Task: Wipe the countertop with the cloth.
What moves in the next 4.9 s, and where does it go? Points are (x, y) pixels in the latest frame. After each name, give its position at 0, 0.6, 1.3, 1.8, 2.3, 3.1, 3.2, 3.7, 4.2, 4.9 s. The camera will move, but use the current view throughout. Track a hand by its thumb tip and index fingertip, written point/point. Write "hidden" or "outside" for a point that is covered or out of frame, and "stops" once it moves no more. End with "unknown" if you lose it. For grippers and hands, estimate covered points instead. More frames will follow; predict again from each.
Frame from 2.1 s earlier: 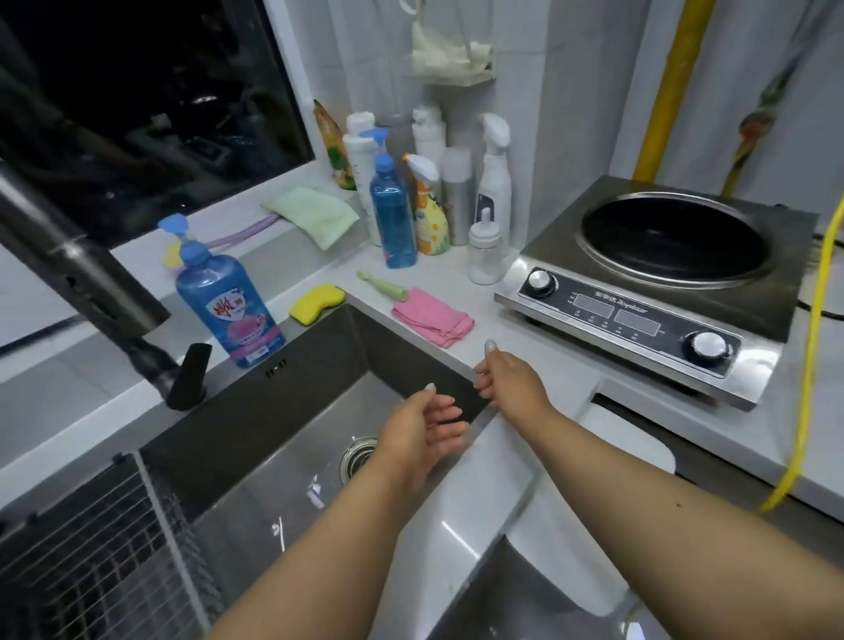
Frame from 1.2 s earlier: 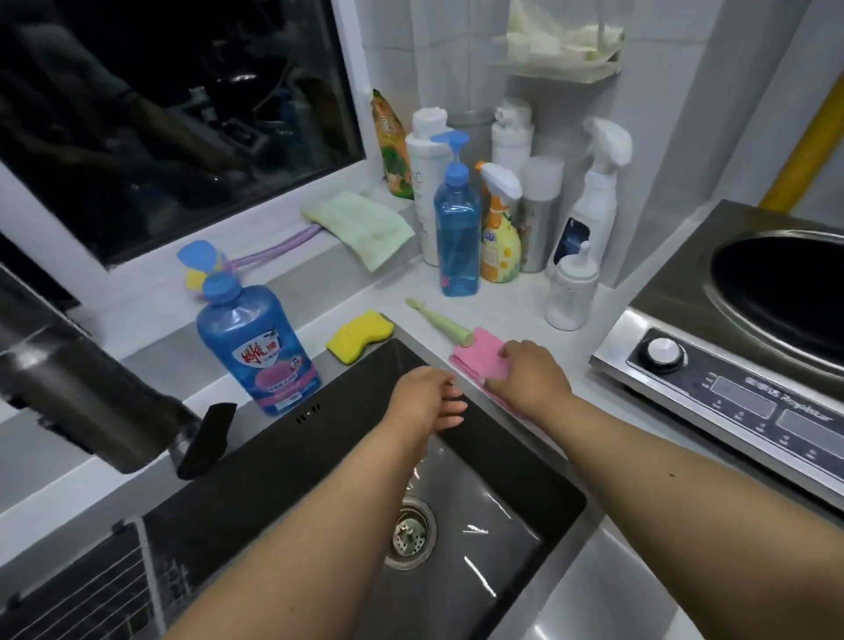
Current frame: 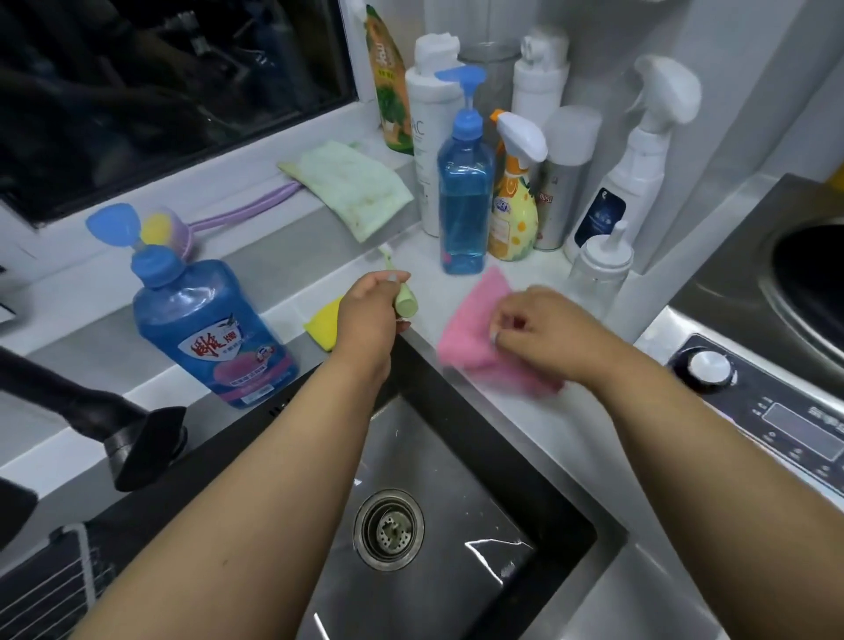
pink cloth: (485, 339) (426, 319) (499, 375) (533, 416) (531, 432) (419, 356) (422, 340) (380, 278) (358, 323) (406, 385)
light green toothbrush: (400, 286) (378, 304) (431, 313) (444, 306) stops
yellow sponge: (327, 323) (327, 323) (327, 323) (327, 323) (327, 323) (350, 306) (351, 306) (320, 241) (308, 237) (350, 313)
left hand: (391, 283)/(409, 276) (374, 302)/(389, 298) (434, 311)/(447, 312) (460, 322)/(453, 303) (499, 353)/(498, 343) (350, 329)/(333, 299) (352, 327)/(327, 293) (319, 255)/(306, 237) (310, 248)/(293, 229) (332, 332)/(326, 299)
right hand: (489, 323)/(498, 328) (402, 322)/(419, 282) (484, 374)/(484, 332) (522, 412)/(512, 368) (519, 360)/(518, 359) (431, 304)/(414, 301) (433, 294)/(420, 290) (378, 264)/(369, 264) (332, 355)/(317, 340) (424, 353)/(412, 360)

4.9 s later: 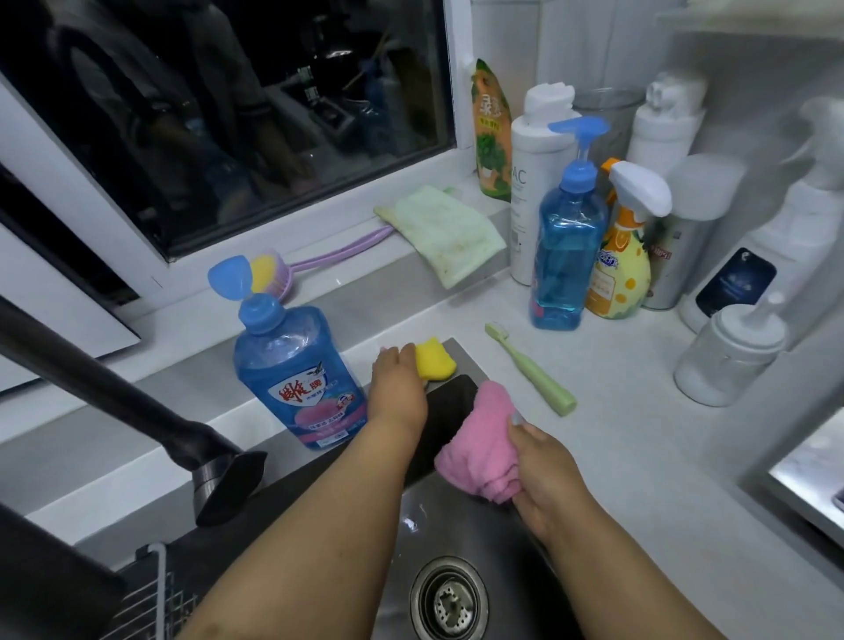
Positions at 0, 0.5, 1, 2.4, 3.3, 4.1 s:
pink cloth: (483, 446) (443, 452) (381, 449) (321, 454) (523, 494) (618, 487)
wide blue dish soap pump bottle with pink label: (298, 376) (308, 365) (267, 314) (266, 334) (297, 365) (297, 365)
left hand: (410, 379)/(407, 344) (330, 365)/(233, 318) (272, 318)/(215, 262) (271, 330)/(216, 280) (361, 396)/(340, 354) (535, 525)/(552, 515)
right hand: (509, 419)/(495, 426) (468, 431)/(449, 441) (401, 427)/(382, 427) (333, 466)/(319, 455) (536, 434)/(534, 452) (589, 515)/(589, 447)

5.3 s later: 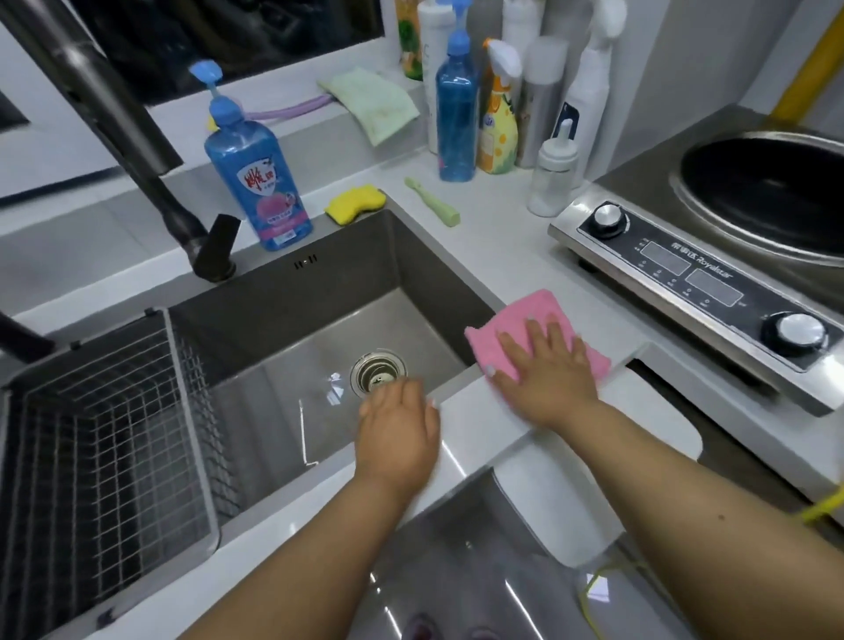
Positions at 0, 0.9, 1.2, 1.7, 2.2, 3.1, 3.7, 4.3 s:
pink cloth: (530, 340) (409, 431) (373, 465) (184, 615) outside outside outside outside
left hand: (431, 402)/(421, 387) (297, 505)/(270, 449) (128, 603)/(93, 554) outside outside outside outside outside
right hand: (491, 368)/(501, 326) (398, 459)/(374, 410) (342, 511)/(344, 440) outside outside outside outside outside

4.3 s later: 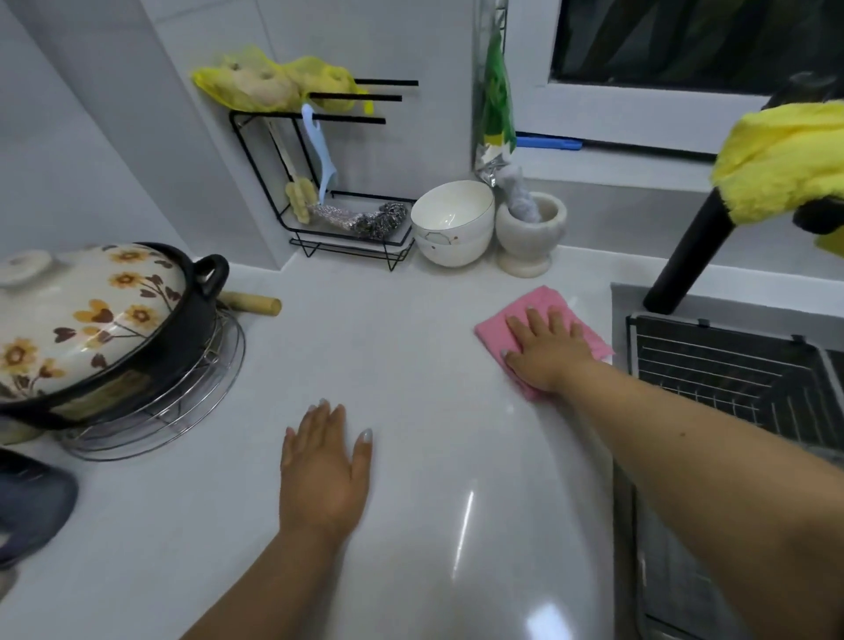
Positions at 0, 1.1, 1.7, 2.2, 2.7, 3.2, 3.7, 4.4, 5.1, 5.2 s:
pink cloth: (538, 334) (454, 369) (528, 403) (317, 536) (519, 592) (540, 410) (581, 291) (569, 378) (826, 296) (797, 268)
left hand: (360, 434)/(335, 403) (343, 430)/(324, 401) (294, 483)/(295, 457) (232, 519)/(245, 492) (353, 519)/(366, 541) (474, 411)/(473, 392) (536, 361)/(513, 339) (517, 354)/(507, 344) (685, 354)/(654, 332) (703, 368)/(655, 340)
right hand: (505, 347)/(510, 312) (421, 397)/(422, 357) (496, 428)/(492, 383) (278, 605)/(264, 540) outside/(464, 547) (498, 428)/(505, 379) (553, 295)/(562, 273) (550, 414)/(534, 361) outside/(819, 281) (808, 247)/(782, 250)

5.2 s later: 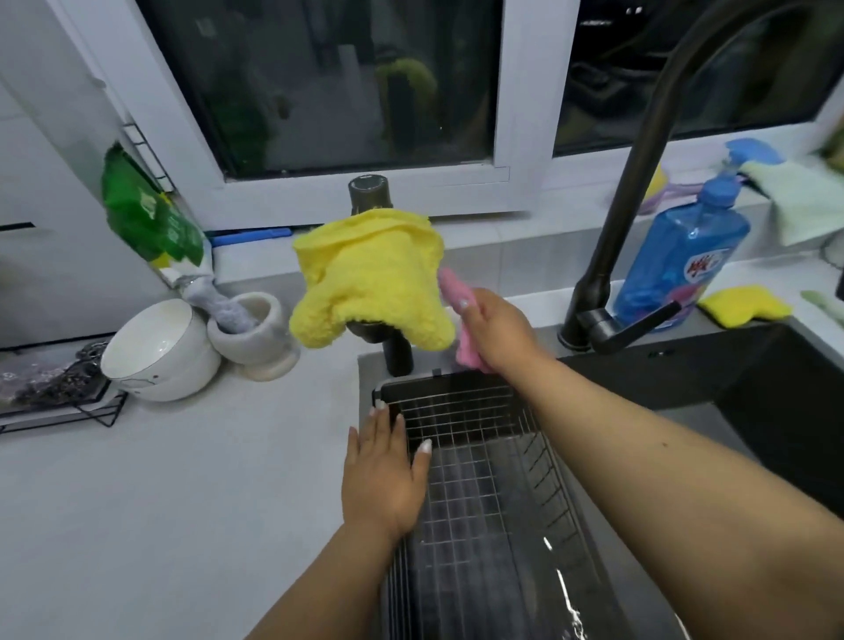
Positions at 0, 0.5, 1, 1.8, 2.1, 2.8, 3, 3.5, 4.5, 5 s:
pink cloth: (463, 317) (478, 325) (485, 320) (520, 317) (528, 337) (512, 362) (484, 423) (472, 485) (465, 517) (513, 521)
left hand: (422, 434)/(397, 406) (421, 438)/(396, 405) (425, 435)/(397, 404) (423, 436)/(398, 406) (424, 435)/(398, 406) (422, 424)/(405, 406) (410, 380)/(436, 392) (447, 436)/(456, 443) (420, 471)/(435, 479) (465, 464)/(479, 473)
right hand: (459, 300)/(452, 302) (449, 343)/(443, 329) (460, 338)/(453, 322) (513, 340)/(512, 319) (525, 341)/(524, 349) (512, 345)/(515, 354) (507, 371)/(507, 384) (536, 424)/(494, 463) (483, 517)/(486, 499) (557, 491)/(550, 485)

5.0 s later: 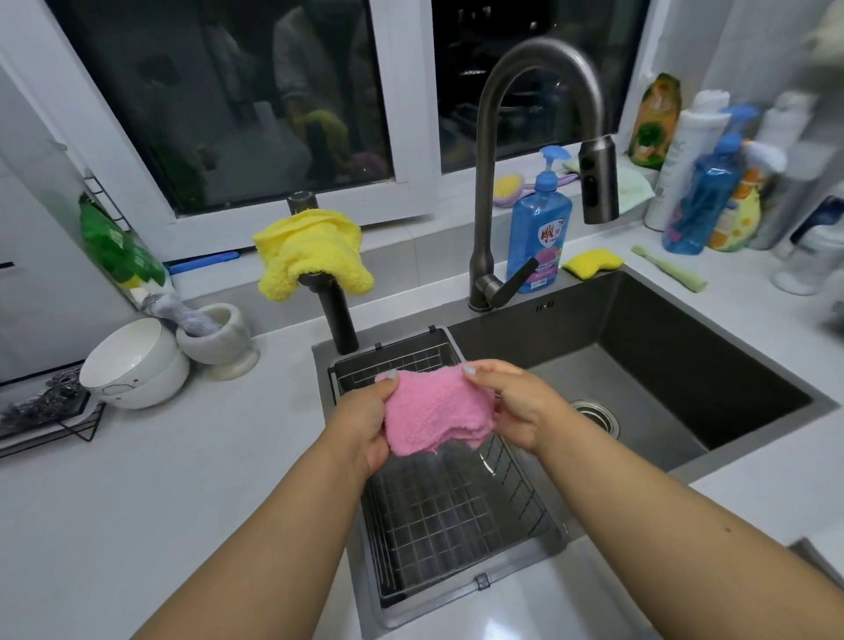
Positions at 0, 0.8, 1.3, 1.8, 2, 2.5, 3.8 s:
pink cloth: (438, 409) (530, 371) (571, 351) (633, 318) (661, 314) (732, 306) (729, 291)
left hand: (400, 379)/(413, 387) (514, 342)/(518, 349) (555, 335)/(532, 317) (612, 295)/(602, 303) (638, 287)/(627, 288) (701, 288)/(702, 276) (714, 322)/(712, 291)
right hand: (461, 379)/(457, 377) (583, 348)/(563, 374) (598, 350)/(592, 319) (654, 324)/(664, 332) (683, 315)/(687, 308) (761, 307)/(767, 311) (746, 293)/(739, 319)

